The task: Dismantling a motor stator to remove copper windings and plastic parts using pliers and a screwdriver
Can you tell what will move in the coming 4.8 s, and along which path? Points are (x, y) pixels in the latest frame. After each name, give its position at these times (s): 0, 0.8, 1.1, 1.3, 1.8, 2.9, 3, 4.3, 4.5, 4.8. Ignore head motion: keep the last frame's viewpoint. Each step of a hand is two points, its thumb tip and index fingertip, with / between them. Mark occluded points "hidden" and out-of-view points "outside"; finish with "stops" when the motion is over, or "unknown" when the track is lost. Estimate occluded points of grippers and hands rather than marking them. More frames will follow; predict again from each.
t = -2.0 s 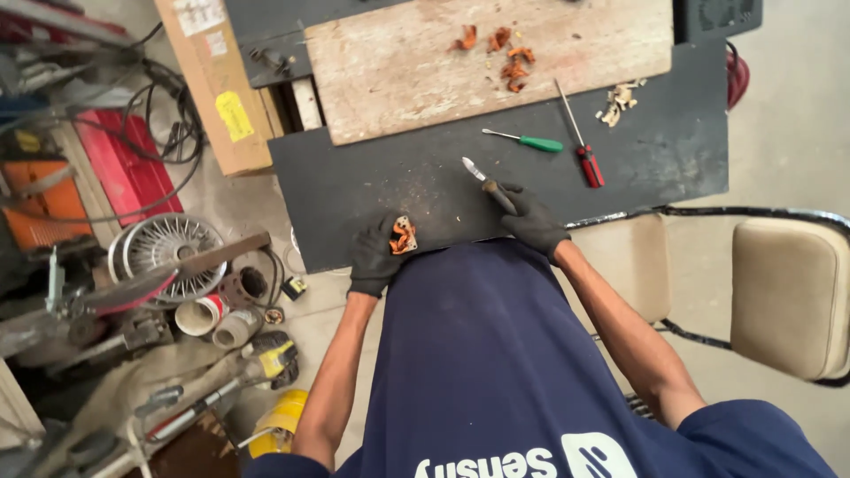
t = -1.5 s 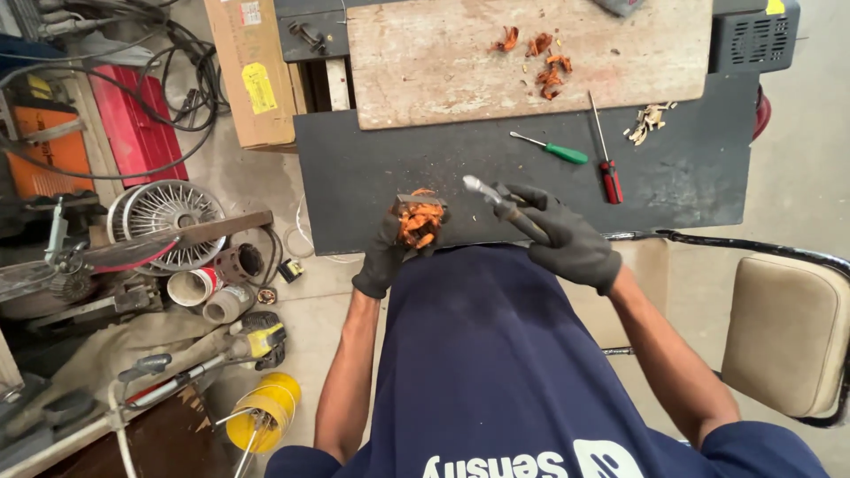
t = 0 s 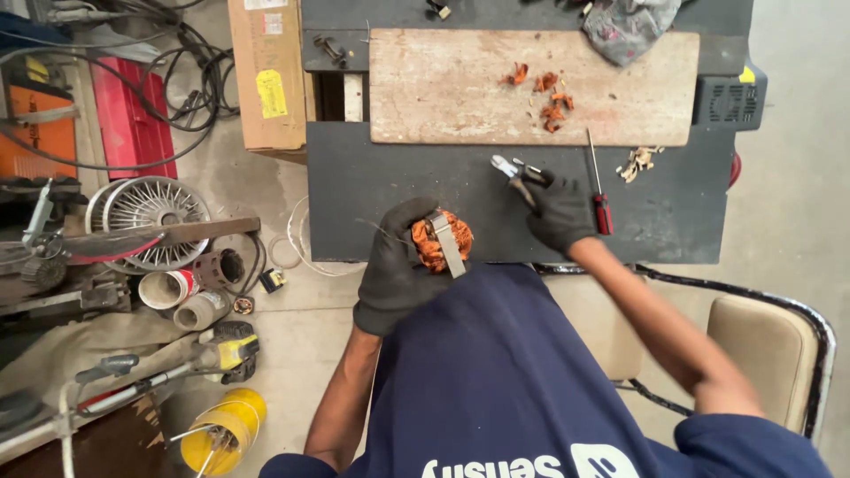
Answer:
motor stator with copper windings: (442, 242) (448, 204) (444, 173) (453, 156) (453, 162) (420, 205) (426, 204) (370, 188) (377, 179) (375, 168)
cutting pliers with dark handles: (521, 179) (519, 170) (519, 170) (519, 170) (519, 170) (509, 189) (510, 192) (559, 189) (524, 167) (506, 161)
left hand: (463, 282)/(432, 198) (465, 230)/(429, 172) (469, 214)/(428, 154) (471, 194)/(436, 144) (473, 198)/(434, 139) (434, 221)/(427, 184) (441, 218)/(429, 178) (406, 200)/(361, 165) (417, 192)/(375, 158) (414, 188)/(382, 155)
right hand: (531, 216)/(519, 185) (465, 223)/(451, 199) (472, 190)/(461, 176) (477, 187)/(474, 162) (473, 197)/(479, 151) (507, 224)/(532, 189) (515, 223)/(528, 188) (583, 268)/(590, 181) (516, 179)/(508, 161) (525, 146)/(505, 161)

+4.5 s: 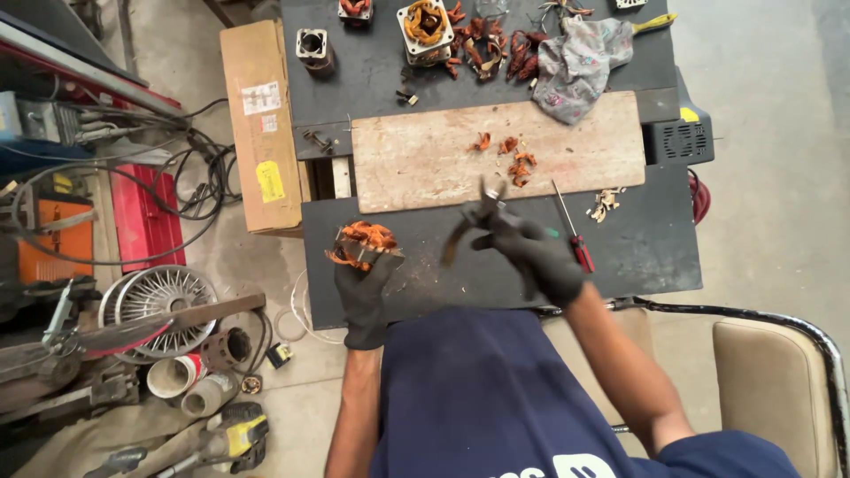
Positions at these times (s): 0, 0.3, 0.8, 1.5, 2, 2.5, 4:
motor stator with copper windings: (364, 246) (364, 236) (391, 246) (433, 269) (443, 255) (447, 260) (380, 228)
cutting pliers with dark handles: (489, 220) (473, 217) (496, 263) (495, 254) (499, 240) (510, 229) (539, 205)
left hand: (402, 253)/(362, 227) (399, 249)/(368, 224) (412, 260)/(395, 236) (446, 290)/(407, 240) (478, 283)/(420, 217) (466, 292)/(424, 226) (391, 234)/(378, 199)
right hand: (485, 232)/(478, 217) (489, 203)/(475, 217) (508, 301)/(476, 277) (527, 281)/(496, 253) (528, 269)/(502, 242) (522, 239)/(506, 224) (532, 238)/(526, 218)

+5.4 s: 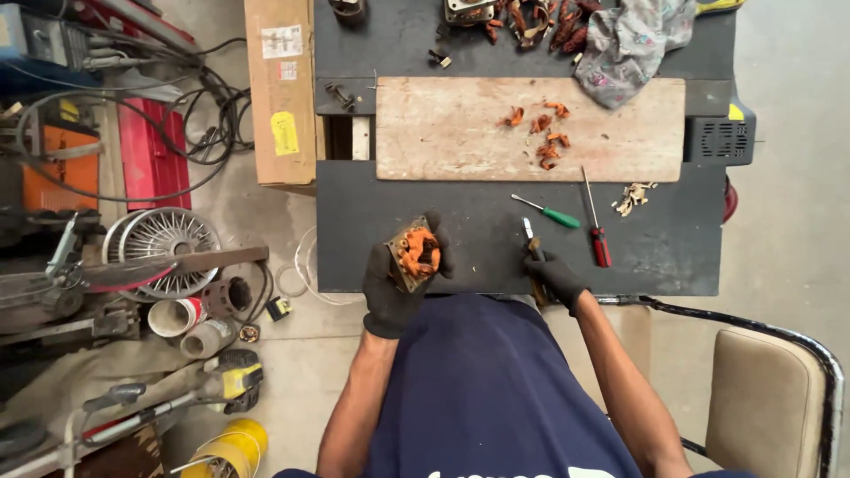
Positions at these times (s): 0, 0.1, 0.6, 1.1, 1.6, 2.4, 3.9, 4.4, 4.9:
motor stator with copper windings: (414, 252) (420, 258) (409, 256) (409, 242) (426, 248) (427, 250) (430, 261) (446, 271) (446, 273)
cutting pliers with dark handles: (535, 251) (535, 249) (526, 244) (514, 266) (490, 282) (496, 280) (511, 266) (508, 263) (506, 258)
left hand: (381, 241)/(423, 215) (395, 252)/(423, 217) (367, 250)/(440, 232) (372, 244)/(401, 217) (426, 258)/(401, 230) (439, 263)/(405, 224) (421, 248)/(423, 237) (437, 241)/(457, 259) (442, 253)/(451, 262)
right hand: (525, 263)/(525, 257) (527, 261)/(524, 256) (526, 289)/(524, 279) (528, 303)/(506, 289) (516, 319)/(486, 292) (521, 317)/(506, 297) (514, 265)/(523, 265) (520, 257)/(523, 253) (518, 253)/(521, 240)

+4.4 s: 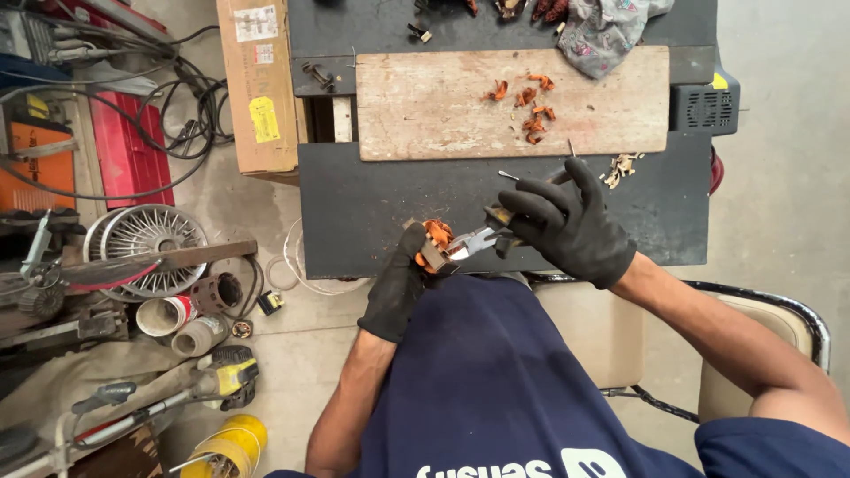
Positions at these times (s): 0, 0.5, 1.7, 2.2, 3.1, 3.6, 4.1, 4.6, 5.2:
motor stator with copper windings: (433, 246) (433, 247) (421, 235) (423, 238) (415, 225) (424, 219) stops
cutting pliers with dark handles: (495, 232) (493, 228) (478, 256) (479, 259) (463, 250) (458, 234) (460, 234) (459, 247) (461, 236)
left hand: (423, 215)/(445, 233) (428, 227)/(438, 237) (419, 223)/(412, 219) (425, 228)/(412, 220) (416, 218)/(401, 215) (414, 190)/(409, 200) (415, 167)/(415, 192) (407, 171)/(420, 190) (407, 170)/(419, 192)
right hand: (507, 225)/(510, 221) (505, 222)/(508, 209) (501, 290)/(492, 276) (504, 295)/(499, 286) (464, 270)/(467, 257) (465, 249)/(464, 226) (465, 253)/(464, 219) (460, 262)/(464, 233) (465, 250)/(463, 228)

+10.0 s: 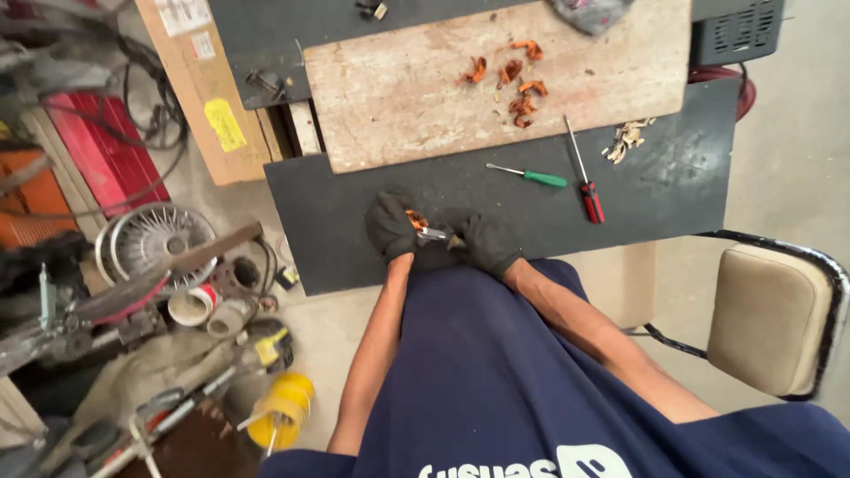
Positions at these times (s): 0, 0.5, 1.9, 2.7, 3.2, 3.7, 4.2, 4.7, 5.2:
motor stator with copper windings: (416, 224) (417, 238) (394, 276) (399, 256) (400, 248) (404, 248) (416, 243) (423, 238) (415, 234)
cutting pliers with dark handles: (450, 239) (461, 252) (457, 316) (456, 285) (454, 286) (460, 309) (469, 279) (468, 269) (464, 292)
left hand: (378, 194)/(407, 203) (405, 224)/(409, 207) (358, 251)/(376, 233) (362, 236)/(370, 211) (355, 229)/(363, 207) (363, 228)/(370, 203) (378, 224)/(381, 202) (387, 213)/(392, 190) (379, 216)/(384, 190)
right hand: (454, 259)/(462, 233) (465, 271)/(470, 248) (483, 355)/(448, 291) (458, 315)/(451, 283) (460, 312)/(463, 276) (456, 334)/(474, 327) (474, 302)/(455, 254) (471, 291)/(466, 275) (455, 314)/(474, 311)

